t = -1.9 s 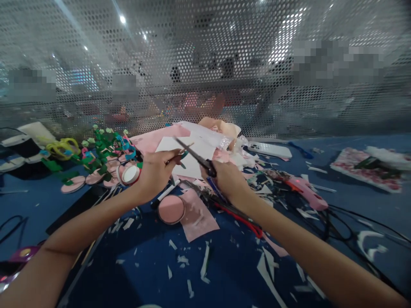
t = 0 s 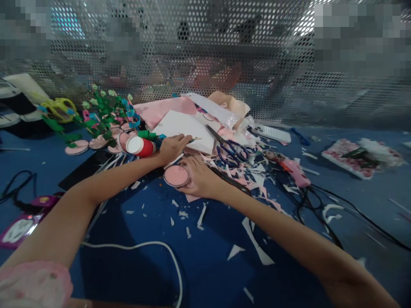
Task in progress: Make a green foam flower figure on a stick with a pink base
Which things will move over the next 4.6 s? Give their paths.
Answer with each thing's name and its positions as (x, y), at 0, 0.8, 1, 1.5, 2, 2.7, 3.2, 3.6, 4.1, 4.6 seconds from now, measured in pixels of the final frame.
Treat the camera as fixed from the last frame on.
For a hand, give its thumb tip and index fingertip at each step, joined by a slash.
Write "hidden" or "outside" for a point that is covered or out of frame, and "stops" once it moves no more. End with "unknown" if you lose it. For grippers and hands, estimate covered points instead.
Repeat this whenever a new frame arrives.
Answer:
thin wooden stick: (193, 139) (195, 144) (196, 145) (200, 106) (196, 46) hidden hidden hidden hidden hidden
round pink base: (176, 175) (192, 177) (192, 177) (193, 177) (184, 183) (186, 181) stops
white foam sheet: (184, 129) (184, 129) (184, 129) (184, 129) (184, 129) (184, 129) (183, 131) (181, 127) (198, 99) (202, 94)
red and white paper cup: (141, 146) (141, 146) (141, 146) (141, 146) (141, 146) (141, 146) (133, 163) (124, 165) (129, 178) (131, 189)
large pink sheet: (162, 110) (162, 110) (162, 110) (162, 110) (162, 110) (162, 110) (162, 110) (163, 110) (177, 123) (182, 122)
left hand: (188, 142)/(190, 139) (191, 144)/(193, 142) (194, 147)/(193, 144) (194, 112)/(195, 119) (195, 60)/(198, 74) (167, 133)/(165, 123) (146, 150)/(152, 139) (142, 132)/(146, 127) (160, 144)/(164, 130) (159, 128)/(160, 122)
right hand: (179, 189)/(180, 168) (199, 189)/(189, 174) (199, 192)/(190, 174) (203, 192)/(192, 178) (161, 171)/(173, 145) (169, 161)/(181, 178) (199, 153)/(199, 133) (199, 145)/(195, 136) (214, 125)/(209, 126) (217, 125)/(214, 118)

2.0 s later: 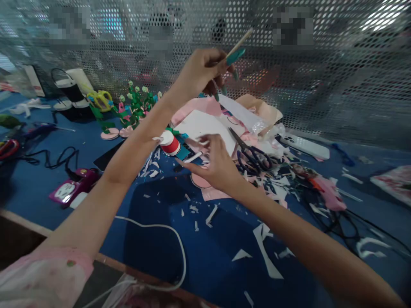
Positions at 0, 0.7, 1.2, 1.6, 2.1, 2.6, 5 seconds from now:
white foam sheet: (205, 128) (205, 128) (206, 130) (204, 126) (227, 100) (231, 95) (210, 127)
red and white paper cup: (170, 143) (170, 143) (157, 152) (149, 153) (151, 165) (150, 176) (165, 132)
large pink sheet: (196, 108) (196, 108) (196, 108) (192, 107) (202, 121) (206, 121) (184, 107)
left hand: (232, 61)/(232, 75) (190, 129)/(189, 121) (168, 143)/(175, 134) (167, 126)/(172, 122) (182, 139)/(187, 127) (183, 124)/(184, 118) (179, 148)/(182, 145)
right hand: (182, 163)/(196, 141) (189, 156)/(197, 174) (218, 154)/(222, 134) (220, 146)/(216, 137) (239, 128)/(233, 128) (243, 128)/(240, 121) (229, 148)/(233, 137)

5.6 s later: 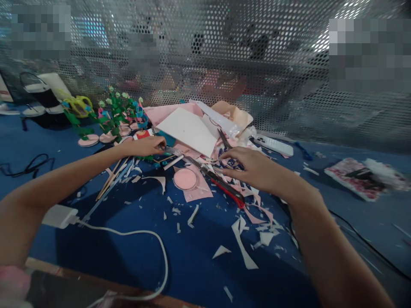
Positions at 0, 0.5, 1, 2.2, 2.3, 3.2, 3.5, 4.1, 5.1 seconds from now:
thin wooden stick: hidden hidden hidden (214, 151) (213, 151) (209, 149) (209, 152) (208, 152) (205, 158)
small blue foam flower: hidden hidden hidden (198, 127) (199, 127) (200, 123) (204, 124) (206, 123) (200, 126)
left hand: (164, 153)/(166, 148) (167, 165)/(174, 153) unknown
right hand: (218, 168)/(219, 160) (220, 176)/(220, 176) (219, 170)/(222, 178) (213, 135)/(216, 148) (210, 138)/(214, 150) (205, 141)/(207, 150) (202, 145)/(208, 154) (203, 145)/(205, 154) (202, 148)/(207, 156)

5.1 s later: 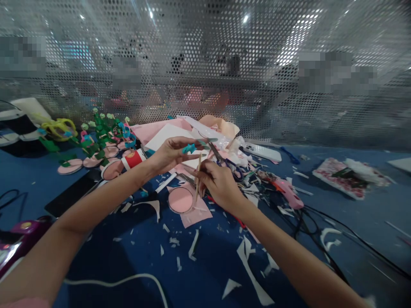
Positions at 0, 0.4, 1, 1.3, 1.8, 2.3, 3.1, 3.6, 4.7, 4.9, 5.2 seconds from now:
thin wooden stick: (198, 180) (204, 179) (202, 180) (194, 180) (187, 176) (166, 169) hidden hidden hidden (181, 164) hidden
pink hot glue gun: (284, 191) (284, 191) (306, 177) (313, 172) (350, 137) (269, 136) (272, 137) (277, 140) (331, 125) (335, 121) (298, 135)
small blue foam flower: (189, 149) (195, 164) (199, 160) (192, 159) (185, 154) (180, 152) (196, 155) (217, 157) (209, 132) (199, 136) (187, 141)
pink scrap with round hole: hidden hidden hidden hidden (275, 146) (213, 151) (215, 150) (228, 145) hidden hidden hidden
left hand: (191, 153)/(195, 144) (195, 166)/(201, 163) (205, 161)/(203, 160) (198, 160)/(198, 160) (189, 154)/(191, 155) (185, 152)/(184, 149) (200, 159)/(202, 154) (220, 161)/(222, 155) (213, 135)/(213, 130) (204, 140)/(205, 135) (196, 142)/(195, 138)

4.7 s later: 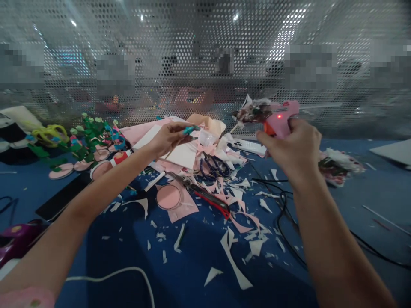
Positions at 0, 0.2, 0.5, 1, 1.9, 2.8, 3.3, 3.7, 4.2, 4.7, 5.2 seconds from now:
thin wooden stick: hidden (164, 161) hidden hidden hidden hidden (146, 175) (151, 181) (148, 177) hidden hidden
pink hot glue gun: (277, 117) (274, 114) (250, 128) (230, 139) (246, 132) (246, 132) (238, 134) (230, 136) (245, 131) (229, 137) (223, 138)
small blue foam flower: (189, 130) (178, 134) (167, 140) (167, 145) (168, 138) (165, 136) (171, 135) (172, 138) (173, 139) (168, 139) (169, 141)
left hand: (192, 133)/(193, 128) (183, 138)/(184, 133) (174, 140)/(175, 136) (167, 147)/(172, 139) (169, 142)/(173, 136) (170, 141)/(170, 133) (171, 136)/(178, 131) (174, 139)/(175, 141) (174, 141)/(180, 133) (174, 144)/(171, 138) (175, 146)/(171, 139)
right hand: (258, 134)/(280, 136) (249, 131)/(273, 132) (229, 140)/(255, 145) (215, 150)/(240, 159) (226, 144)/(249, 151) (225, 145)/(248, 152) (216, 146)/(241, 142) (214, 149)/(236, 145) (221, 146)/(246, 140) (214, 148)/(235, 146) (215, 149)/(228, 146)

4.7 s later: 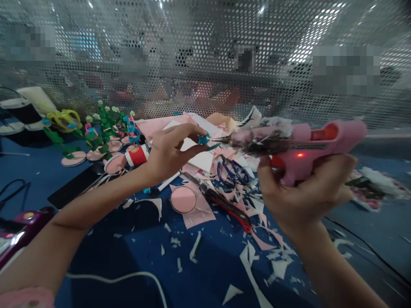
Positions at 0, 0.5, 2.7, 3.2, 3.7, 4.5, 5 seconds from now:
thin wooden stick: hidden hidden hidden hidden (187, 187) (216, 167) (208, 166)
pink hot glue gun: (300, 148) (292, 149) hidden hidden (288, 189) stops
small blue foam flower: (203, 139) (204, 142) (204, 138) (203, 137) (213, 153) (195, 131) (201, 139)
left hand: (210, 146)/(205, 138) (211, 149)/(207, 140) (210, 148)/(202, 137) (212, 145)/(202, 136) (224, 161)/(212, 152) (200, 140)/(195, 132) (206, 147)/(201, 140)
right hand: (259, 157)/(297, 160) (262, 159)/(286, 158) unknown

